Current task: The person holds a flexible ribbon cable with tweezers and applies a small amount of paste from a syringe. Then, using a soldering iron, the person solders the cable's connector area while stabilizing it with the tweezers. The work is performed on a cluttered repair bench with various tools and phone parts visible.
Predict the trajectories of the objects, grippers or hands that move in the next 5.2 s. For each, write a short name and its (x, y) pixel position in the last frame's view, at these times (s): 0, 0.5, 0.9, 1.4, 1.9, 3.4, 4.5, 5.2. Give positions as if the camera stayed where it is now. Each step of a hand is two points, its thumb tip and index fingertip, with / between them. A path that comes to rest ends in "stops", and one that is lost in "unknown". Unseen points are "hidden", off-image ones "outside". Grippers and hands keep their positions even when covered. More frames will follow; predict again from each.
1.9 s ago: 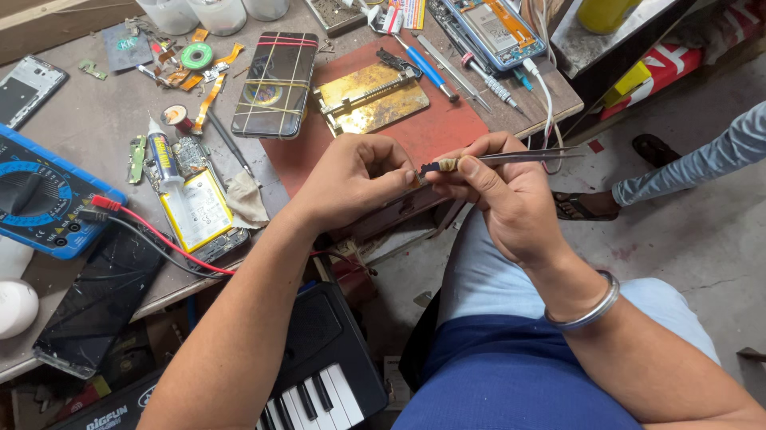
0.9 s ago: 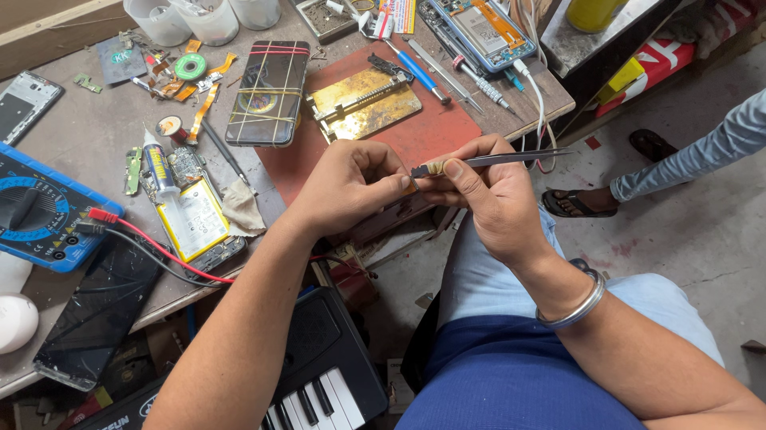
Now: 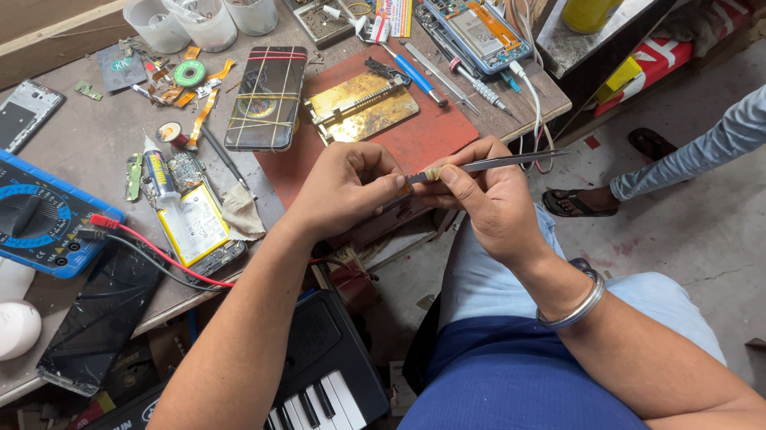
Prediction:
metal tweezers with taped blade end: (486, 165) (487, 166) (488, 166) (491, 162) (475, 208) (468, 210) (483, 208) (529, 169)
orange flexible ribbon cable: (397, 199) (396, 200) (397, 199) (399, 191) (388, 190) (386, 192) (385, 184) (391, 177)
left hand: (403, 181)/(398, 188) (402, 179)/(397, 188) (402, 181)/(397, 188) (403, 178)/(397, 186) (400, 168)/(405, 166) stops
right hand: (453, 168)/(457, 162) (451, 172)/(457, 165) (454, 174)/(460, 168) (457, 168)/(461, 160) (438, 199)/(450, 188) (429, 197)/(437, 190) (442, 187)/(456, 187) (495, 151)/(491, 148)

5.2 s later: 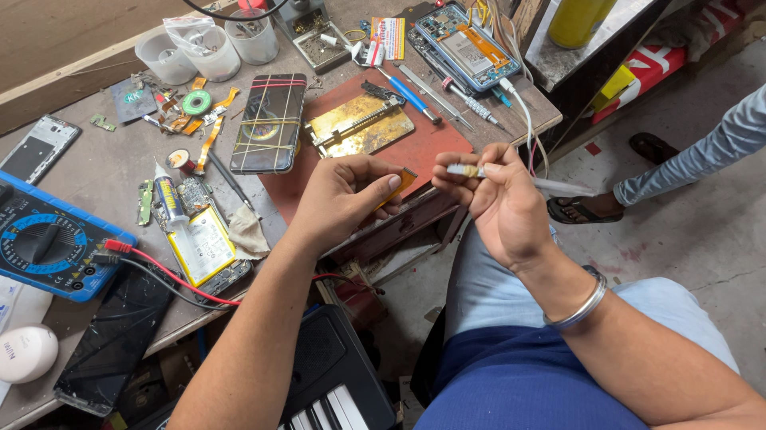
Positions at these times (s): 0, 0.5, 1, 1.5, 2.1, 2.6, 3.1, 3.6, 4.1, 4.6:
metal tweezers with taped blade end: (522, 180) (557, 151) (465, 111) (438, 99) stops
orange flexible ribbon cable: (390, 192) (395, 178) (403, 179) (391, 185) (393, 189) stops
left hand: (396, 179)/(403, 179) (389, 172)/(400, 171) (400, 179)/(405, 168) (405, 193)/(407, 176) (404, 196)/(406, 180) (407, 202)/(409, 186) stops
right hand: (489, 163)/(486, 161) (504, 158)/(494, 142) (491, 144)/(482, 109) (445, 154)/(440, 129) (432, 190)/(417, 177) (430, 193)/(422, 182) (430, 196)/(422, 184) (430, 193)/(422, 185) (439, 176)/(436, 167) (430, 193)/(422, 175)

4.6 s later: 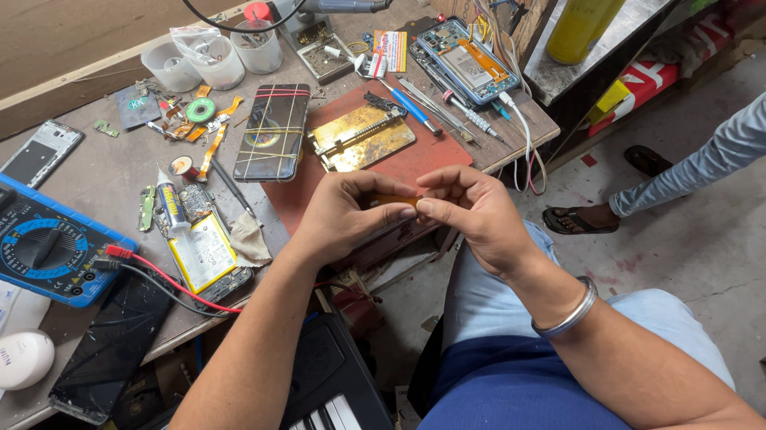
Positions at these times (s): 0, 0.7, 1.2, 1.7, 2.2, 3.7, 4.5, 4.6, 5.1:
right hand: (430, 203)/(423, 184) (441, 183)/(435, 168) (425, 199)/(427, 173) (443, 187)/(439, 170) (428, 200)/(421, 182) (435, 194)/(429, 175) (431, 201)/(429, 190) (431, 201)/(429, 190) (426, 205)/(434, 195)

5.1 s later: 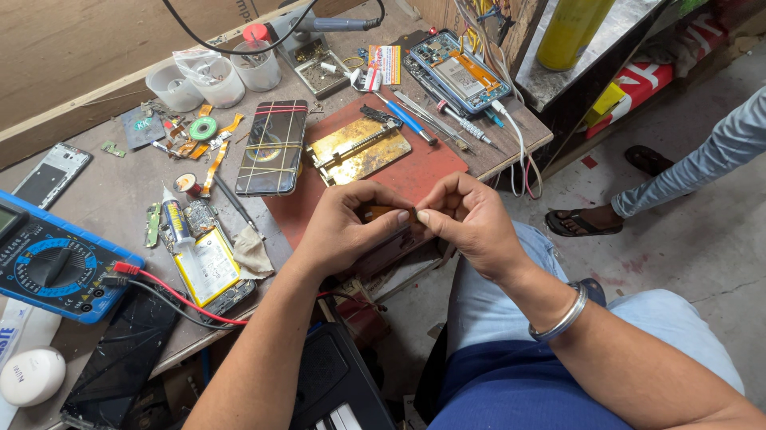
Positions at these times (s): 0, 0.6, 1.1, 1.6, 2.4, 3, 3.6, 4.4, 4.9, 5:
orange flexible ribbon cable: (390, 213) (388, 212) (394, 199) (394, 193) (395, 192) (382, 209) (411, 177) (413, 181) stops
blue-grey soldering iron: (328, 24) (328, 24) (328, 24) (328, 24) (463, 70) (468, 134) (452, 157) (443, 164) (470, 147) (470, 143)
left hand: (403, 219)/(406, 211) (400, 214)/(403, 209) (392, 200)/(400, 189) (388, 190)/(395, 177) (385, 188)/(395, 177) (370, 196)/(372, 159) (385, 188)/(383, 183) (391, 205)/(381, 172) (378, 195)/(377, 169) (376, 196)/(375, 173)
right hand: (424, 213)/(432, 202) (431, 210)/(436, 196) (434, 183)/(439, 170) (347, 60)/(378, 7) (481, 78)/(469, 66) (469, 142)/(453, 113) (422, 173)/(435, 140) (423, 177)/(423, 142) (455, 143)/(452, 127) (463, 141)/(450, 122)

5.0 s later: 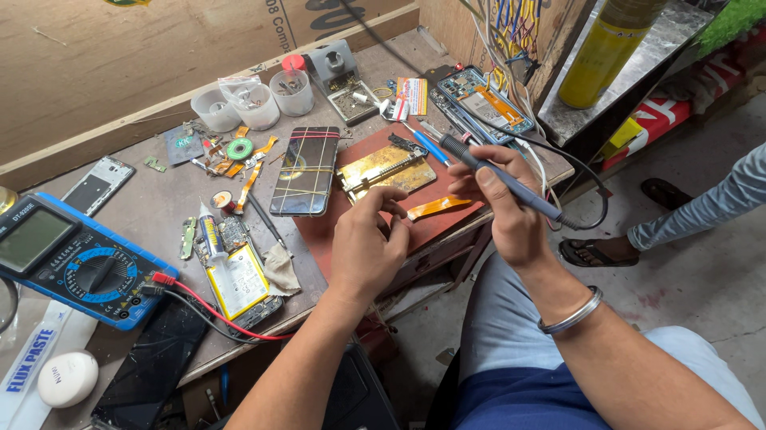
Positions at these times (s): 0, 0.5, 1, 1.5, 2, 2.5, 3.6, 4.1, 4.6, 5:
orange flexible ribbon cable: (440, 205) (436, 201) (427, 195) (424, 192) (429, 187) (426, 192) (419, 200) stops
blue-grey soldering iron: (493, 173) (491, 209) (509, 200) (505, 201) (516, 201) (507, 184) (360, 71) (339, 42) (346, 49) (346, 49)
left hand: (400, 219)/(400, 198) (402, 234)/(399, 235) (404, 243)/(406, 235) (405, 244)/(408, 234) (405, 250)/(410, 236) (406, 248)/(409, 240) (413, 252)/(413, 247) (417, 253)/(413, 245) (415, 247)/(415, 244) (419, 249)/(421, 240)
right hand: (487, 171)/(475, 153) (462, 206)/(465, 188) (478, 205)/(468, 189) (467, 210)/(465, 192) (471, 206)/(475, 200) (461, 186)/(460, 175) (346, 86)/(356, 78) (330, 54)/(344, 44) (341, 97)/(356, 87) (287, 210)/(278, 189)

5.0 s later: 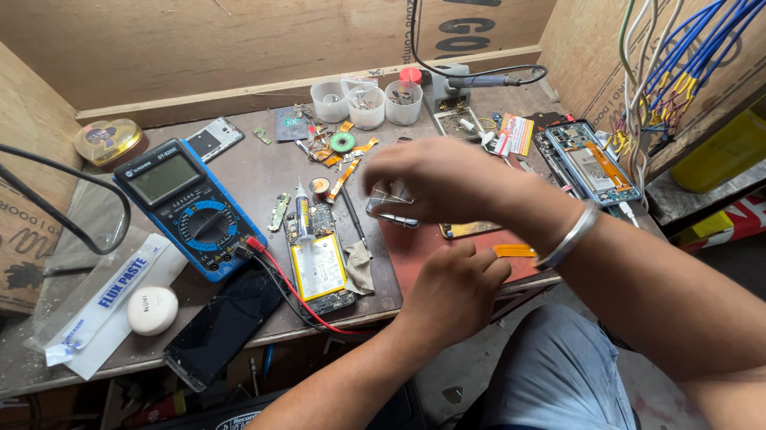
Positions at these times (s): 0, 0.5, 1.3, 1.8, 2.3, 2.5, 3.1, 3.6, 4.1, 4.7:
paste syringe with blue label: (305, 234) (307, 226) (666, 193) (597, 229) (574, 243) (570, 245) (572, 254) (569, 256) (574, 260) (585, 261)
left hand: (490, 286)/(494, 278) (505, 284)/(510, 257) (481, 283)/(483, 275) (474, 280)/(481, 271) stops
right hand: (382, 215)/(379, 193) (319, 245)/(309, 249) (679, 198)/(666, 173) (691, 237)/(612, 234) (699, 235)/(601, 265) (692, 236)/(598, 268) (675, 246)/(591, 276) (673, 251)/(591, 277) (676, 256)/(595, 280) (707, 257)/(609, 282)

